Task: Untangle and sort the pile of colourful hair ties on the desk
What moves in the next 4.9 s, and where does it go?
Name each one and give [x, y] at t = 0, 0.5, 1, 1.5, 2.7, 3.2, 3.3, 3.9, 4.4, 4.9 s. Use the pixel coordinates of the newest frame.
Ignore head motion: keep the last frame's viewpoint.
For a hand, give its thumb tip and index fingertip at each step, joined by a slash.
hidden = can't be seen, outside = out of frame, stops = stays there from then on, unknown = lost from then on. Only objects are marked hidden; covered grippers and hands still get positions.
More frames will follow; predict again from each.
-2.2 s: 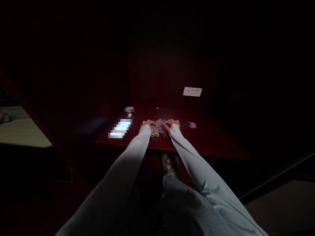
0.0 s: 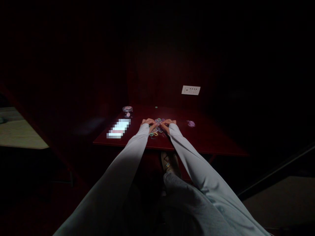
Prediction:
small purple hair tie: hidden [162, 122] [193, 122] hidden hidden hidden hidden hidden hidden hidden
right hand: [159, 122]/[159, 125] [162, 120]/[162, 124] [195, 118]/[193, 123] [186, 118]/[184, 119] [161, 127]/[160, 126] [162, 127]/[162, 128] [162, 127]/[162, 128] [160, 124]/[160, 126] stops

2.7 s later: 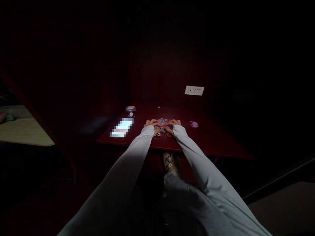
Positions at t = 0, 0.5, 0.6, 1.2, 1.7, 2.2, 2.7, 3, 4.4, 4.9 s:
left hand: [158, 129]/[161, 128] [158, 129]/[161, 128] [158, 129]/[161, 128] [159, 126]/[160, 127] [158, 125]/[159, 127] [158, 124]/[159, 127] [158, 125]/[159, 128] [159, 125]/[160, 128] [155, 123]/[157, 125] [156, 124]/[157, 125]
right hand: [164, 127]/[163, 126] [165, 127]/[164, 128] [165, 127]/[165, 128] [163, 124]/[163, 126] [163, 124]/[163, 126] [163, 123]/[163, 125] [163, 125]/[163, 127] [163, 124]/[164, 125] [200, 122]/[199, 126] [185, 121]/[184, 122]

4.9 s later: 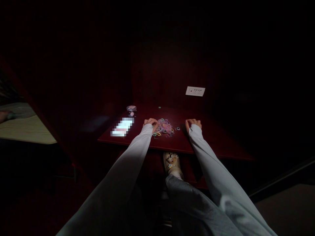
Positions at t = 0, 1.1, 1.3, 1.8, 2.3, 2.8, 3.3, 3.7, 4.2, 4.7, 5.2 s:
right hand: [186, 121]/[185, 123] [169, 123]/[170, 124] [170, 122]/[170, 123] [169, 122]/[169, 123] [170, 122]/[169, 121] [166, 127]/[163, 125] [164, 129]/[164, 129] [163, 127]/[165, 129] [163, 127]/[164, 128] [162, 127]/[163, 128] [166, 122]/[166, 125]

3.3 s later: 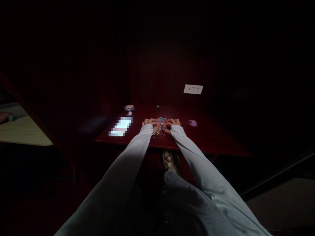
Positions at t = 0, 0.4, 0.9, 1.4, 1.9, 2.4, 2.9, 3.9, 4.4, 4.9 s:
small purple hair tie: hidden hidden hidden [161, 126] [162, 124] [197, 122] hidden hidden hidden hidden
left hand: [158, 126]/[159, 128] [158, 126]/[158, 127] [159, 125]/[160, 126] [158, 125]/[159, 127] [157, 124]/[158, 127] [155, 123]/[157, 127] [155, 123]/[156, 126] [146, 117]/[149, 122] [152, 118]/[154, 124] [153, 120]/[154, 121]
right hand: [162, 128]/[162, 128] [162, 126]/[163, 128] [161, 126]/[162, 127] [161, 126]/[161, 127] [164, 121]/[164, 124] [198, 120]/[198, 123] [201, 121]/[199, 123] [171, 122]/[171, 125] [165, 116]/[161, 120] [169, 116]/[166, 119]

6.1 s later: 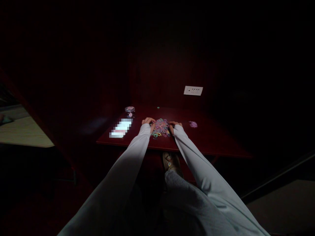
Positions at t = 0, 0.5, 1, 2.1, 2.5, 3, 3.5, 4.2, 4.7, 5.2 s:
right hand: [170, 125]/[167, 124] [162, 129]/[160, 124] [163, 128]/[163, 125] [170, 124]/[170, 126] [170, 124]/[169, 126] [169, 121]/[168, 126] [167, 122]/[167, 126] [167, 123]/[166, 125] [169, 126]/[166, 124] [167, 124]/[166, 122]

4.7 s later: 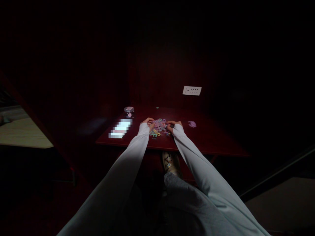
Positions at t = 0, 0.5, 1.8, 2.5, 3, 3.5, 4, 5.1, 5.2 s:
left hand: [155, 123]/[154, 121] [153, 121]/[156, 123] [147, 114]/[153, 122] [149, 120]/[152, 123] [154, 125]/[156, 125] [158, 129]/[161, 126] [156, 126]/[155, 125] [156, 125]/[156, 123] [155, 124]/[156, 123]
right hand: [168, 126]/[166, 123] [166, 123]/[166, 122] [165, 120]/[165, 122] [172, 122]/[170, 125] [164, 125]/[164, 124] [170, 124]/[168, 124] [168, 124]/[166, 123] [166, 121]/[165, 122] [166, 121]/[165, 123]

